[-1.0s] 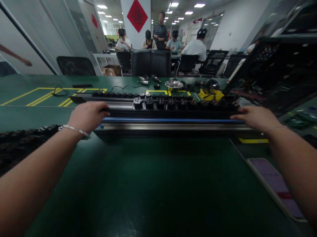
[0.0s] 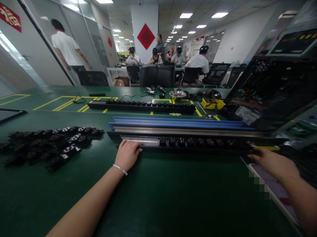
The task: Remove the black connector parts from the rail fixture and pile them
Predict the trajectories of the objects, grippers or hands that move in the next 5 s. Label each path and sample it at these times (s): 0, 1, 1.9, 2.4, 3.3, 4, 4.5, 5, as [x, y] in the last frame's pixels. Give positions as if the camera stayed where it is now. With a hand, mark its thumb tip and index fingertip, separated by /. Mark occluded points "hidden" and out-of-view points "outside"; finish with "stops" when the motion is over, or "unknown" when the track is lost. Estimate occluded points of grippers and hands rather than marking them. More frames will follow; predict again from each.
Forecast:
black connector part: [163, 142] [164, 141] [167, 139] [164, 140] [156, 138] [152, 138] [148, 138] [140, 138]
left hand: [139, 149]/[140, 147] [165, 143]/[164, 136] [169, 143]/[165, 135] [165, 142]/[162, 135] [157, 141]/[154, 134] [153, 141]/[151, 134] [148, 140]/[146, 133] [141, 139]/[140, 133]

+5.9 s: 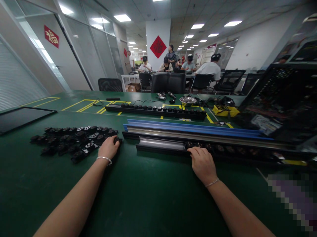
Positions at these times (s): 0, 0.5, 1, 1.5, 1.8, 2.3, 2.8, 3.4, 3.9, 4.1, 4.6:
black connector part: [189, 145] [189, 145] [189, 145] [189, 145] [189, 145] [188, 144] [184, 143] [184, 142] [184, 142] [183, 143] [177, 142]

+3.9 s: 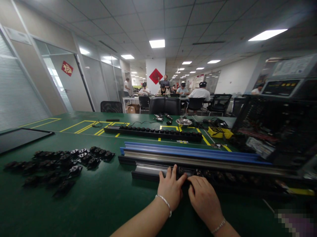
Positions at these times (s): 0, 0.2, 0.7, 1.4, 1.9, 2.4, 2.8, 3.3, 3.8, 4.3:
black connector part: [180, 170] [179, 171] [174, 170] [167, 169] [161, 168] [156, 167] [152, 166] [149, 166] [148, 166] [144, 165]
left hand: [184, 190]/[187, 174] [183, 190]/[186, 174] [178, 188]/[180, 173] [169, 186]/[173, 172] [162, 184]/[167, 171] [157, 182]/[162, 170] [152, 181]/[157, 169] [150, 180]/[154, 169] [150, 180]/[154, 169] [144, 180]/[149, 169]

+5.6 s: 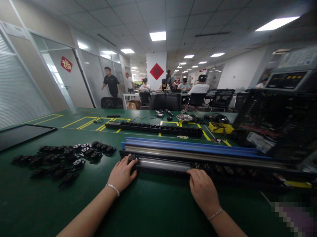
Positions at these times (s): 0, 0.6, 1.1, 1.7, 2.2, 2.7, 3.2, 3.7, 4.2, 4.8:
black connector part: [133, 158] [101, 162] [94, 160] stops
black connector part: [198, 166] [198, 166] [198, 166] [198, 166] [195, 167] [193, 167] [191, 167] [186, 166] [183, 164] [183, 165]
left hand: [134, 170]/[136, 161] [107, 168]/[106, 162] [99, 163]/[96, 157] [145, 170]/[147, 157] [146, 178]/[149, 163] [147, 177]/[150, 164] [153, 179]/[156, 165] [170, 185]/[176, 171] [187, 185]/[191, 169] [188, 182]/[191, 166]
right hand: [192, 176]/[187, 173] [191, 177]/[187, 173] [191, 177]/[187, 173] [197, 176]/[194, 164] [196, 177]/[194, 164] [194, 177]/[192, 164] [191, 178]/[187, 166] [189, 179]/[184, 166] [188, 180]/[182, 165] [192, 179]/[188, 166]

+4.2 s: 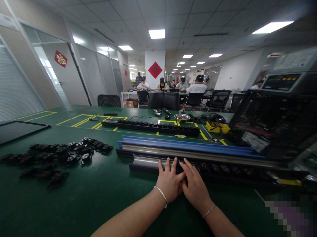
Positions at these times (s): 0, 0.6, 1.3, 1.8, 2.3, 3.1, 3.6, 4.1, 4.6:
black connector part: [180, 163] [181, 164] [174, 163] [168, 162] [161, 160] [149, 158] [145, 158] [140, 157] [133, 157]
left hand: [183, 183]/[188, 168] [185, 181]/[188, 165] [177, 181]/[180, 165] [171, 180]/[174, 164] [164, 179]/[167, 163] [152, 174]/[155, 162] [147, 173]/[150, 161] [142, 172]/[145, 160] [137, 171]/[138, 159]

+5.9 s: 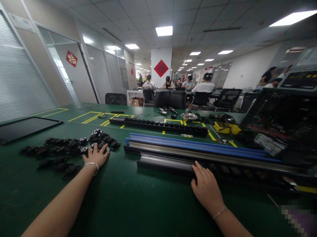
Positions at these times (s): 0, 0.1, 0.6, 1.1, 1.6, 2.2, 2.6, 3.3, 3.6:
black connector part: [212, 166] [212, 166] [212, 166] [210, 167] [205, 166] [202, 167] [199, 168] [194, 167] [192, 166]
left hand: [109, 151]/[106, 145] [110, 149]/[105, 143] [147, 177]/[149, 163] [147, 180]/[152, 166] [149, 181]/[153, 164] [192, 187]/[192, 168] [188, 186]/[192, 171] [187, 186]/[195, 173] [187, 186]/[195, 172]
right hand: [196, 178]/[192, 166] [196, 178]/[192, 166] [199, 176]/[195, 166] [202, 173]/[202, 162] [199, 175]/[198, 163] [199, 176]/[200, 160] [200, 176]/[202, 160] [198, 178]/[196, 160] [197, 178]/[194, 160]

